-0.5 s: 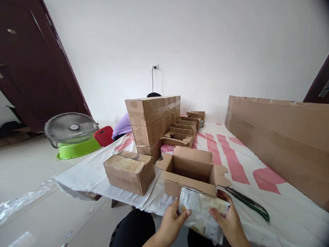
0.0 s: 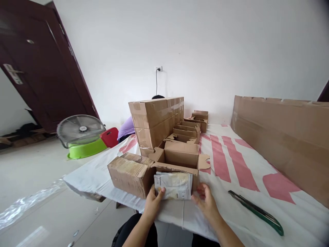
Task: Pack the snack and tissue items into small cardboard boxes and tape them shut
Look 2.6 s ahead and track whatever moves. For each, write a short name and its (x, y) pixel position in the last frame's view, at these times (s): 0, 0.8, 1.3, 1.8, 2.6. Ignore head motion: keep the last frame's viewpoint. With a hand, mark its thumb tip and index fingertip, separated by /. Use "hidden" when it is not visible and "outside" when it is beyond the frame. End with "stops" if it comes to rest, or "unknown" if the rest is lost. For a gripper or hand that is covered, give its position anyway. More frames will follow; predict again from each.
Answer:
white and yellow plastic packets: (173, 186) (175, 185) (178, 178) (180, 173) (180, 162)
small open cardboard box: (179, 167) (178, 165) (179, 162) (182, 157) (183, 148)
left hand: (165, 186)/(163, 183) (169, 192)/(162, 183) (170, 186)/(166, 181) (173, 179)/(169, 174) (173, 168)/(167, 161)
right hand: (193, 193)/(198, 183) (194, 201)/(193, 189) (194, 202)/(193, 188) (193, 202)/(193, 189) (193, 204)/(190, 192)

